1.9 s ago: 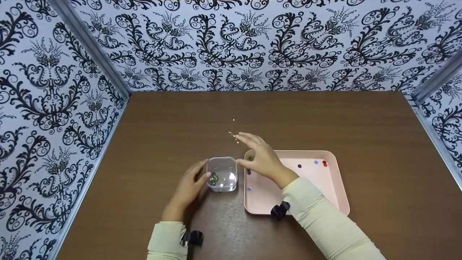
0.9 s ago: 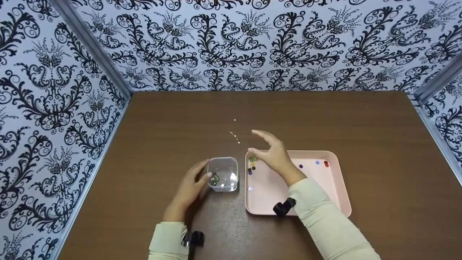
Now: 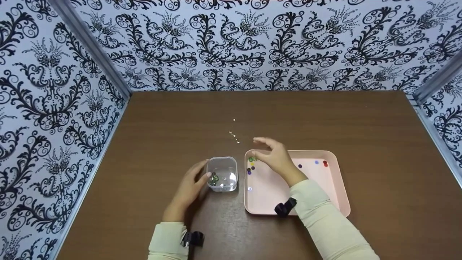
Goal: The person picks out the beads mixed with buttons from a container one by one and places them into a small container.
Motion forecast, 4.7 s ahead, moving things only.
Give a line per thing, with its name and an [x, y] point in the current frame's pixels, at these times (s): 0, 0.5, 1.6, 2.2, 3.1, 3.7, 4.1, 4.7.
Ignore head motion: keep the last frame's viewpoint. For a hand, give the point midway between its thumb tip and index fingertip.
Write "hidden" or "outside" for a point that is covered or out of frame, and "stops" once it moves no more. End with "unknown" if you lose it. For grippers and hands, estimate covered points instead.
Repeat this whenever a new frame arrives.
right hand: [254, 148] [254, 152] [255, 159] [256, 161] stops

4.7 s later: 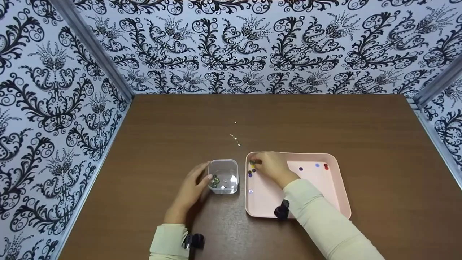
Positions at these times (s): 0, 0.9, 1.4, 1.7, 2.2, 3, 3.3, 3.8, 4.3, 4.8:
right hand: [254, 165] [254, 165] [254, 165] [254, 165] [254, 163] [255, 159] [255, 158] [256, 157] stops

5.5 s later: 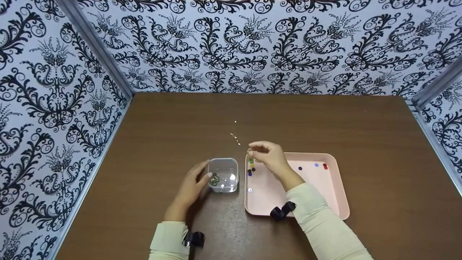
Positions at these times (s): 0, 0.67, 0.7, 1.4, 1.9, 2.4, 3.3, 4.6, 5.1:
green glass bead: [250, 152] [244, 154] [244, 154] [237, 157] [233, 158] [229, 161] [225, 166] hidden [224, 170]
right hand: [251, 152] [244, 154] [244, 154] [237, 157] [233, 159] [227, 163] [223, 167] [220, 165] [223, 162]

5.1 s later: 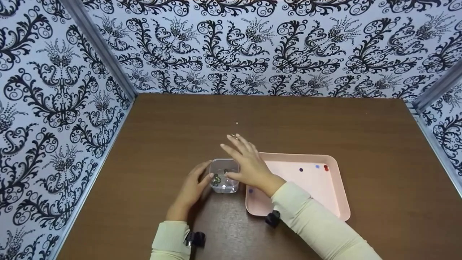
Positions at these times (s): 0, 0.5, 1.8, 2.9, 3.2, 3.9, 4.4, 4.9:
right hand: [224, 162] [231, 159] [251, 153] [255, 156] [255, 158] [256, 160] [255, 162] [253, 163]

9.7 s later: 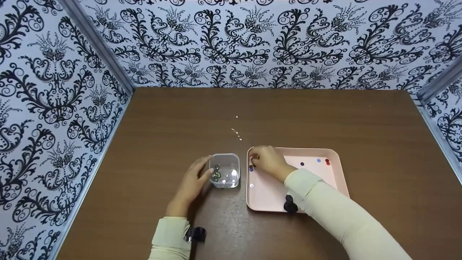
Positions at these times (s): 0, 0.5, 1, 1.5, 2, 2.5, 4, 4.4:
green glass bead: [253, 157] [252, 155] [251, 153] [251, 150] [254, 146] [256, 145] [244, 150] [237, 152]
right hand: [253, 160] [252, 156] [253, 153] [253, 151] [255, 146] [257, 145] [244, 150] [239, 151]

